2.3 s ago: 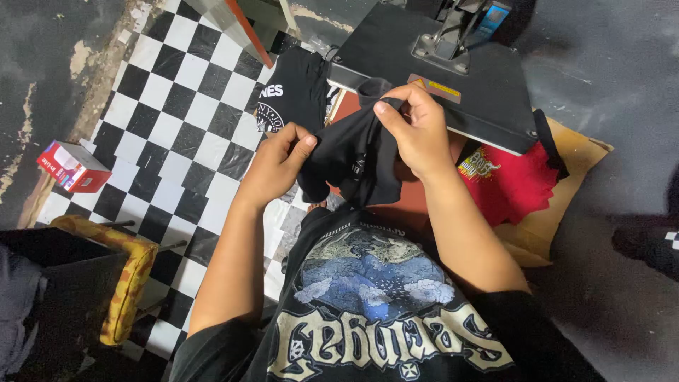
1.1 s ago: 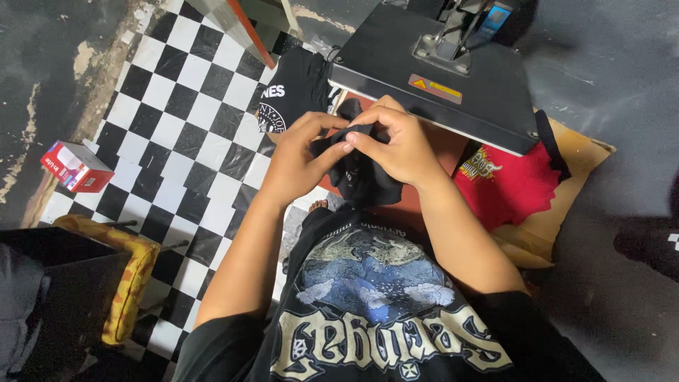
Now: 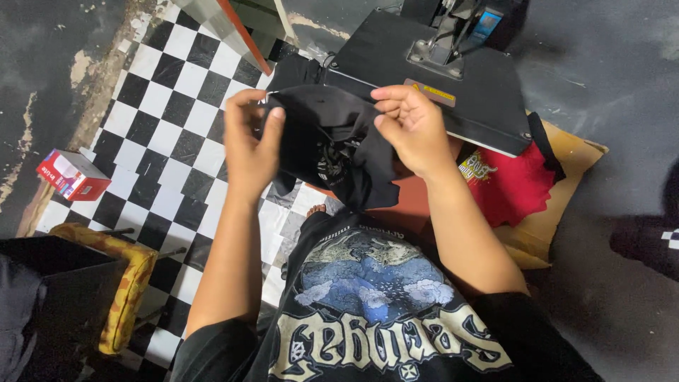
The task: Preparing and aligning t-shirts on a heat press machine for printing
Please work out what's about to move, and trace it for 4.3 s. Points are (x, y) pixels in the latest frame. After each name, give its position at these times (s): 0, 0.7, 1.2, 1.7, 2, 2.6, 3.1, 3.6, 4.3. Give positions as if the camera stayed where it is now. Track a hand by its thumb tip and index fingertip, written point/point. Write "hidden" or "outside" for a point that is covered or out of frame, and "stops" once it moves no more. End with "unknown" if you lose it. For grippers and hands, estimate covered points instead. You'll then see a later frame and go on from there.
black t-shirt with skull print: (331, 143) (339, 160) (315, 153) (347, 175) (340, 152) (346, 167) (348, 171) (347, 152) (330, 150)
left hand: (279, 113)/(262, 97) (307, 125)/(302, 120) (256, 105)/(249, 104) (330, 140)/(326, 132) (307, 131)/(303, 106) (334, 140)/(323, 126) (340, 143)/(327, 127) (310, 168)/(299, 158) (271, 158)/(262, 154)
right hand: (374, 119)/(375, 94) (352, 149)/(355, 132) (360, 155)/(365, 142) (328, 156)/(331, 121) (356, 124)/(360, 115) (352, 129)/(345, 119) (345, 133)/(341, 124) (376, 105)/(374, 97) (376, 104)/(374, 96)

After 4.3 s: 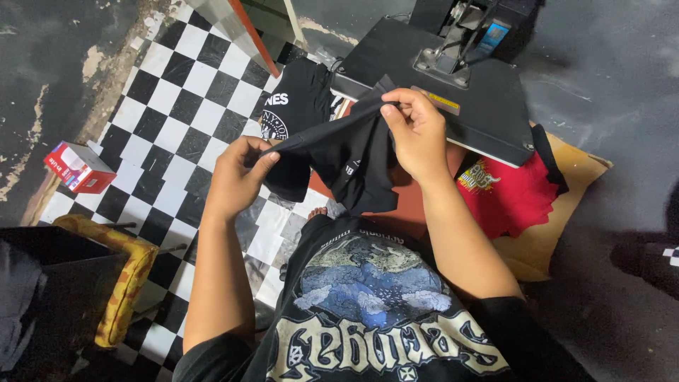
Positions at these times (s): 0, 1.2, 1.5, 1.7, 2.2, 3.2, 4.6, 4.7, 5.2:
black t-shirt with skull print: (337, 151) (358, 178) (333, 145) (332, 144) (352, 178) (316, 161) (329, 155) (331, 158) (337, 164)
left hand: (279, 157)/(270, 153) (347, 148)/(341, 134) (280, 123)/(275, 123) (278, 118)/(270, 124) (341, 143)/(340, 133) (264, 118)/(257, 114) (263, 117)/(264, 115) (266, 120)/(266, 118) (307, 142)/(294, 126)
right hand: (384, 108)/(383, 99) (343, 139)/(340, 123) (378, 118)/(387, 93) (379, 117)/(390, 94) (338, 154)/(352, 132) (366, 145)/(367, 137) (390, 116)/(388, 104) (385, 121)/(379, 110) (361, 130)/(355, 126)

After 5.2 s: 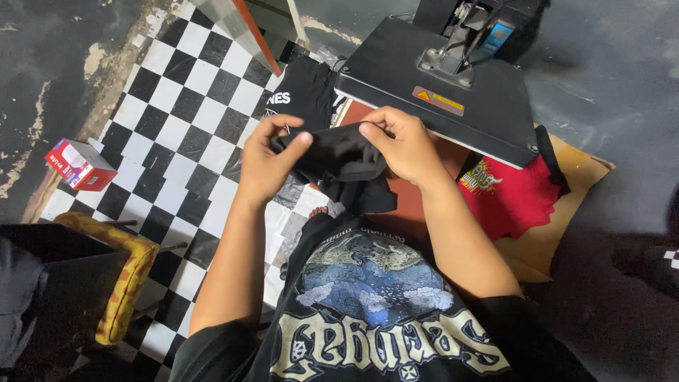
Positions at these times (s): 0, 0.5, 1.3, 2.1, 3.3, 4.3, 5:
black t-shirt with skull print: (339, 161) (336, 161) (334, 167) (325, 167) (336, 167) (362, 227) (373, 161)
left hand: (310, 139)/(297, 123) (303, 129)/(299, 129) (309, 130)/(308, 131) (267, 114)/(272, 115) (299, 138)/(299, 128) (339, 212)/(342, 199) (333, 177)/(327, 167)
right hand: (364, 129)/(359, 124) (356, 137)/(356, 130) (341, 144)/(343, 144) (354, 191)/(359, 160) (377, 185)/(385, 162) (419, 223)/(419, 205) (389, 186)/(386, 175)

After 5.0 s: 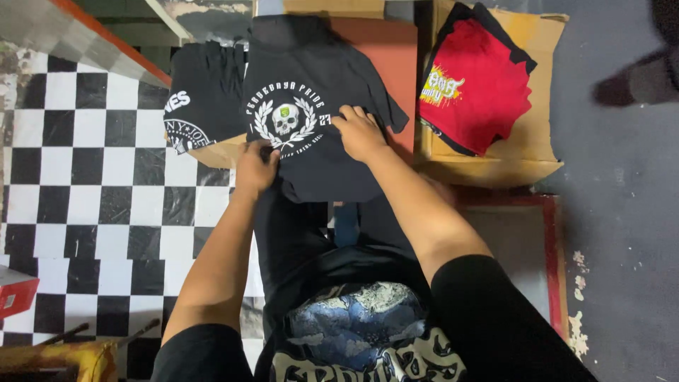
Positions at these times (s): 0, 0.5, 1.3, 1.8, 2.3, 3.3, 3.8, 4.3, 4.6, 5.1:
black t-shirt with skull print: (313, 115) (311, 111) (311, 115) (313, 122) (311, 128) (317, 87) (317, 93) (321, 96) (322, 99) (329, 99)
left hand: (280, 153)/(269, 145) (252, 154)/(245, 157) (246, 145)/(245, 148) (250, 144)/(248, 150) (237, 103)/(218, 105) (256, 131)/(256, 137) (265, 149)/(262, 155) (266, 158)/(256, 163) (268, 156)/(259, 162) (259, 160)/(249, 167)
right hand: (342, 134)/(334, 123) (368, 132)/(383, 127) (365, 124)/(386, 114) (369, 118)/(385, 108) (382, 93)/(388, 76) (388, 107)/(400, 104) (371, 148)/(378, 134) (370, 152)/(382, 126) (369, 148)/(372, 130) (399, 147)/(407, 121)

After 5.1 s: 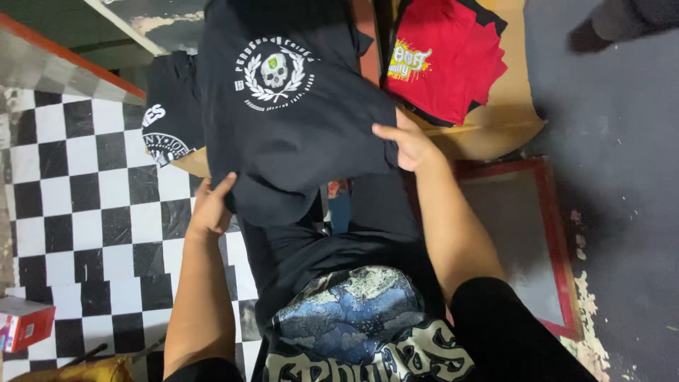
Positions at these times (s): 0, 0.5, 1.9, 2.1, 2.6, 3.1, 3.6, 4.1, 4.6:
black t-shirt with skull print: (292, 95) (296, 101) (302, 108) (308, 112) (310, 118) (308, 117) (302, 113) (306, 90) (308, 87)
left hand: (234, 172)/(226, 180) (244, 184)/(227, 188) (232, 153)/(232, 155) (250, 174)/(246, 172) (237, 156)/(229, 153) (243, 133)/(242, 140) (202, 116)/(202, 107) (259, 119)/(236, 117) (239, 141)/(234, 151)
right hand: (374, 131)/(379, 103) (369, 133)/(393, 120) (382, 94)/(392, 87) (386, 95)/(390, 93) (377, 97)/(385, 89) (364, 92)/(383, 82) (366, 56)/(367, 34) (357, 83)/(386, 62) (384, 69)/(401, 75)

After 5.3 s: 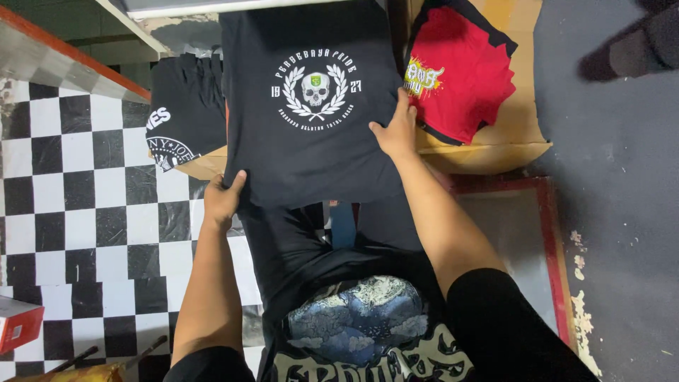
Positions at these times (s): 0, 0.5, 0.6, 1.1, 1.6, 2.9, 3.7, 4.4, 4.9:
black t-shirt with skull print: (315, 108) (311, 112) (310, 111) (317, 111) (317, 123) (311, 125) (311, 115) (309, 114) (311, 98)
left hand: (246, 171)/(240, 183) (235, 180)/(225, 190) (237, 183)/(227, 193) (240, 191)/(223, 186) (307, 171)/(306, 163) (324, 170)/(327, 164) (301, 198)/(299, 185) (276, 200)/(276, 170) (278, 169)/(274, 144)
right hand: (373, 122)/(401, 89) (393, 133)/(408, 126) (391, 138)/(408, 128) (406, 109)/(421, 115) (391, 100)/(398, 106) (395, 109)/(414, 88) (350, 195)/(348, 169) (356, 193)/(348, 168) (357, 163)/(349, 135)

